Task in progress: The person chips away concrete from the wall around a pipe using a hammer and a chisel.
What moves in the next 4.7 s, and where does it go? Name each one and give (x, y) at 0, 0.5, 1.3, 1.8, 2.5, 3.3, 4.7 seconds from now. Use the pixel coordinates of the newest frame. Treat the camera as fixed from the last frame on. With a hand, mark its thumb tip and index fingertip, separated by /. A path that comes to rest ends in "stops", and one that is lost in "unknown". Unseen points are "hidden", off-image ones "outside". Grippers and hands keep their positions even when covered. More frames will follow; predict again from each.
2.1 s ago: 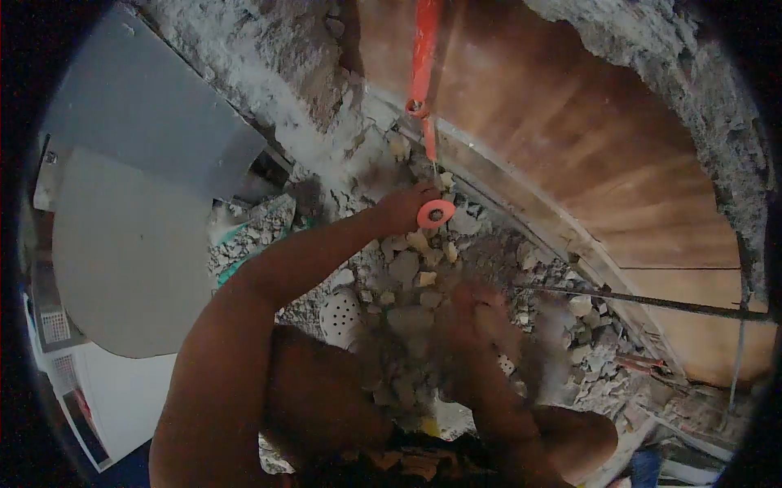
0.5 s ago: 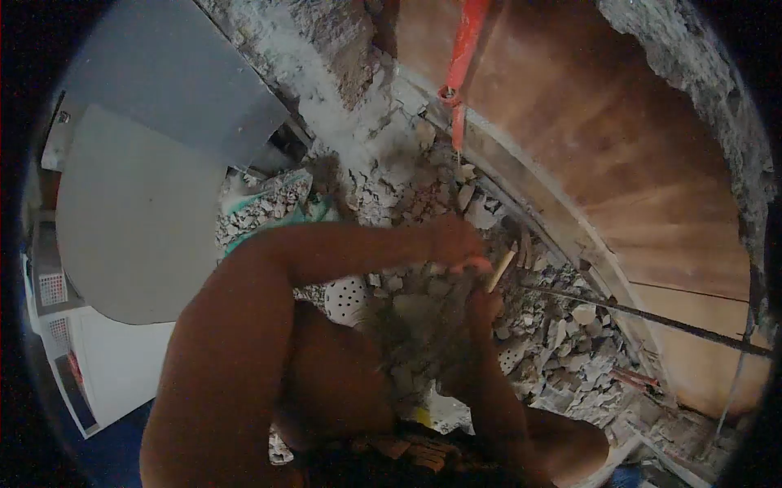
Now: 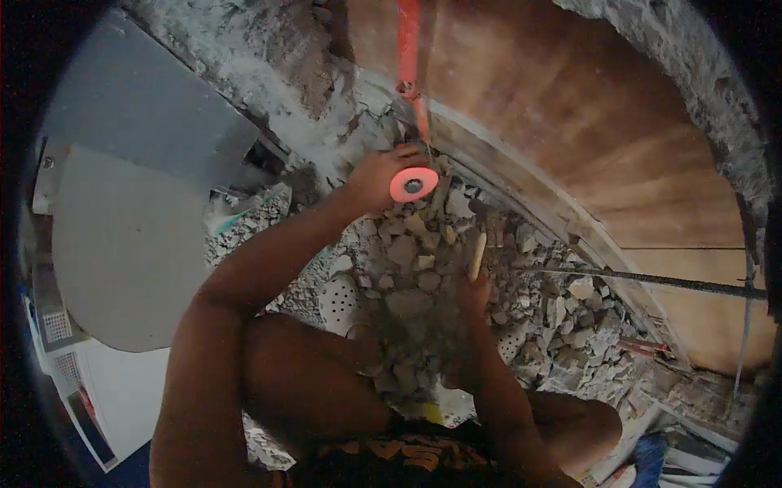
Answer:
chisel with orange hand guard: (413, 184) (389, 229) (372, 196) (376, 197) (379, 201) (375, 200) (383, 249)
claw hammer with wooden handle: (478, 254) (451, 260) (398, 264) (393, 295) (397, 248) (403, 255) (427, 280)
left hand: (414, 193)/(422, 170) (391, 231)/(402, 217) (376, 206)/(387, 189) (377, 205)/(391, 186) (376, 209)/(389, 195) (374, 209)/(385, 199) (383, 250)/(388, 241)
right hand: (463, 273)/(469, 280) (438, 281)/(445, 285) (409, 285)/(417, 270) (407, 298)/(408, 284) (412, 285)/(417, 271) (404, 282)/(408, 271) (427, 303)/(434, 288)

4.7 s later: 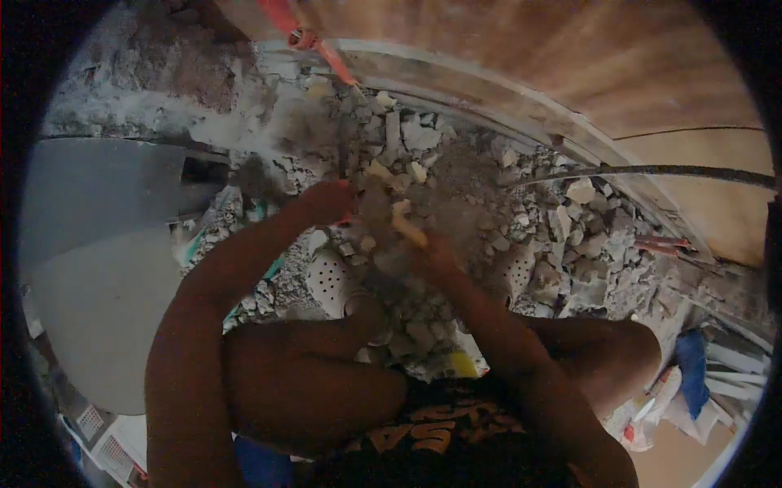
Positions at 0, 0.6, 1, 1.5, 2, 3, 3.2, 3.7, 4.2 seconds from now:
chisel with orange hand guard: (347, 212) (327, 193) (315, 143) (294, 94) (266, 94) (287, 94) (290, 98) (281, 98) (292, 92)
claw hammer with wooden handle: (406, 228) (407, 220) (443, 214) (432, 167) (413, 134) (370, 137) (546, 202) (481, 234) (481, 279)
left hand: (347, 212)/(350, 201) (329, 204)/(334, 182) (326, 155)/(320, 128) (308, 109)/(300, 88) (287, 109)/(281, 86) (298, 109)/(288, 85) (302, 114)/(291, 91) (290, 109)/(284, 93) (299, 109)/(292, 90)
right hand: (412, 253)/(416, 234) (406, 233)/(414, 225) (395, 236)/(400, 220) (366, 217)/(370, 201) (352, 195)/(361, 198) (350, 210)/(366, 200) (316, 197)/(320, 183) (270, 219)/(292, 190) (237, 225)/(259, 206)

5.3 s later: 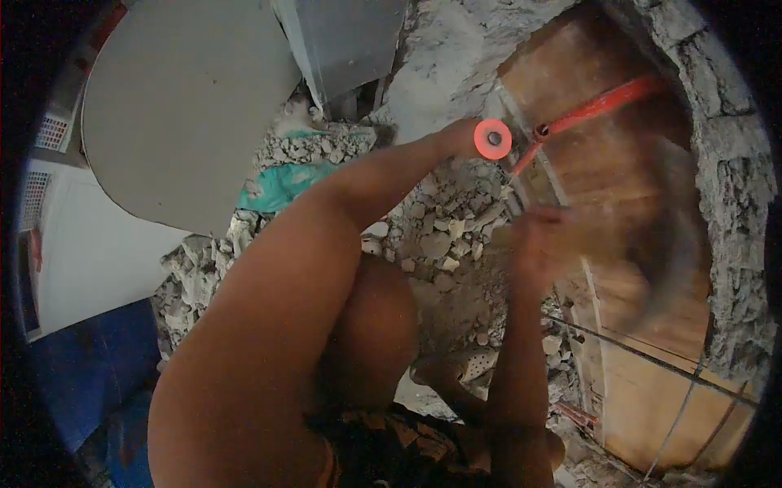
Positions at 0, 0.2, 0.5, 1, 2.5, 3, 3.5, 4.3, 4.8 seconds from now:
chisel with orange hand guard: (492, 139) (495, 138) (494, 138) (491, 138) (498, 224) (490, 218) (508, 213) (469, 209) (482, 194)
claw hammer with wooden handle: (599, 238) (498, 207) (610, 258) (605, 261) (464, 297) (468, 295) (460, 293) (476, 281) (495, 269)
left hand: (491, 155)/(498, 136) (498, 157)/(509, 143) (491, 153)/(497, 135) (493, 151)/(497, 136) (492, 229)/(505, 217) (485, 232)/(497, 224) (502, 228)/(512, 219) (462, 215)/(480, 211) (475, 200)/(497, 191)
right hand: (512, 214)/(520, 214) (482, 243)/(492, 241) (516, 222)/(525, 214) (520, 221)/(525, 215) (453, 316)/(458, 317) (453, 313)/(459, 319) (444, 320)/(452, 313) (467, 290)/(466, 301) (479, 272)/(485, 275)

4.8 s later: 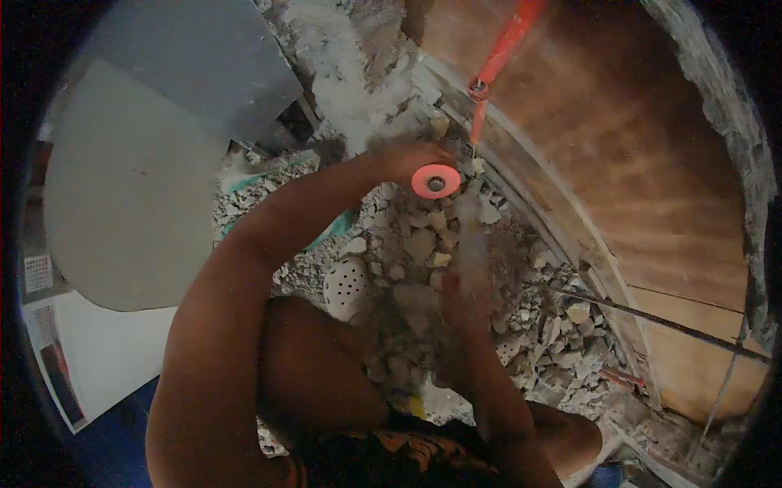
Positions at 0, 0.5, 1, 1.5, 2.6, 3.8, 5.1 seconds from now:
chisel with orange hand guard: (435, 181) (441, 173) (439, 169) (408, 172) stops
claw hammer with wooden handle: (470, 262) (460, 261) (448, 303) (442, 275) (387, 341) (405, 246) (415, 266)
left hand: (429, 190)/(452, 171) (433, 190)/(458, 167) (433, 182)/(455, 159) (412, 185)/(431, 166) (409, 182)/(428, 164) stops
right hand: (451, 271)/(461, 271) (439, 277)/(448, 258) (447, 279)/(451, 275) (431, 291)/(449, 271) (392, 305)/(403, 285) (416, 278)/(425, 260) (422, 269)/(431, 254)

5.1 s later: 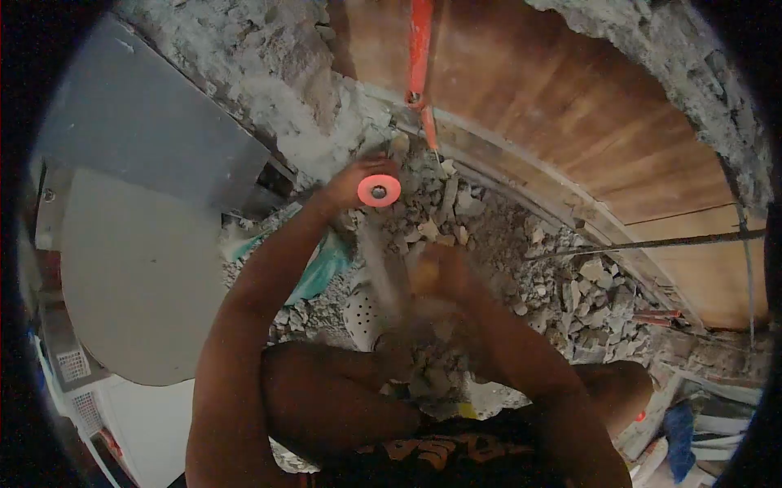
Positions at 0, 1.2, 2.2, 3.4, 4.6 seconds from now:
chisel with orange hand guard: (379, 190) (449, 196) (409, 215) (421, 302) (422, 307)
claw hammer with wooden handle: (413, 274) (455, 282) (460, 269) (396, 186) (432, 203)
left hand: (385, 199)/(394, 179) (441, 210)/(448, 200) (411, 220)/(427, 205) (410, 311)/(414, 305) (410, 319)/(412, 315)
right hand: (420, 275)/(424, 259) (459, 303)/(465, 290) (454, 288)/(461, 290) (404, 206)/(412, 207) (432, 230)/(439, 222)

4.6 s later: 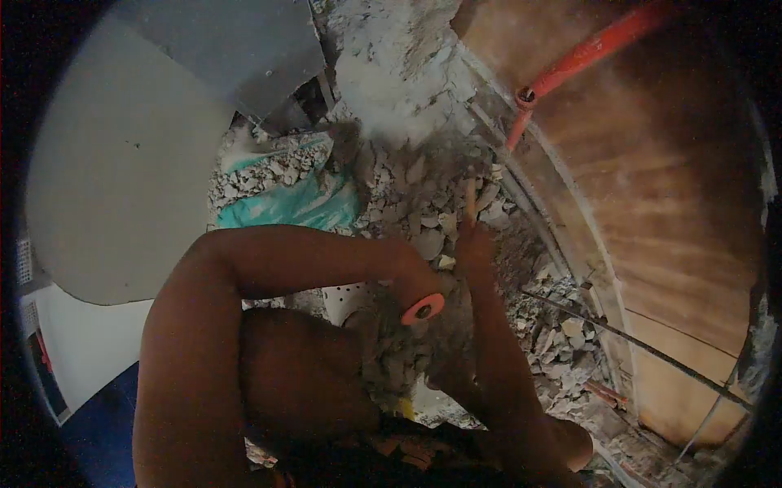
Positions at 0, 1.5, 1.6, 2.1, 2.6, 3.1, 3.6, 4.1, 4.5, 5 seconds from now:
chisel with orange hand guard: (422, 307) (426, 313) (425, 316) (427, 312) (471, 258) (463, 202) (464, 189) stops
claw hammer with wooden handle: (470, 201) (471, 187) (481, 168) (473, 196) (457, 280) (458, 284) (463, 244) (462, 250) (490, 358) (481, 342)
left hand: (404, 315)/(407, 311) (412, 325)/(410, 316) (410, 325)/(408, 315) (406, 322)/(406, 312) (460, 263)/(477, 259) (455, 214)/(476, 202) (459, 203)/(477, 194) (460, 199)/(477, 186) (463, 201)/(478, 190) (465, 195)/(483, 183)
right hand: (458, 228)/(467, 222) (468, 210)/(473, 212) (479, 199)/(478, 206) (464, 219)/(472, 214) (453, 301)/(459, 299) (447, 303)/(451, 302) (452, 276)/(459, 268) (470, 286)/(458, 282) (464, 287)/(473, 271) (467, 297)/(470, 279)

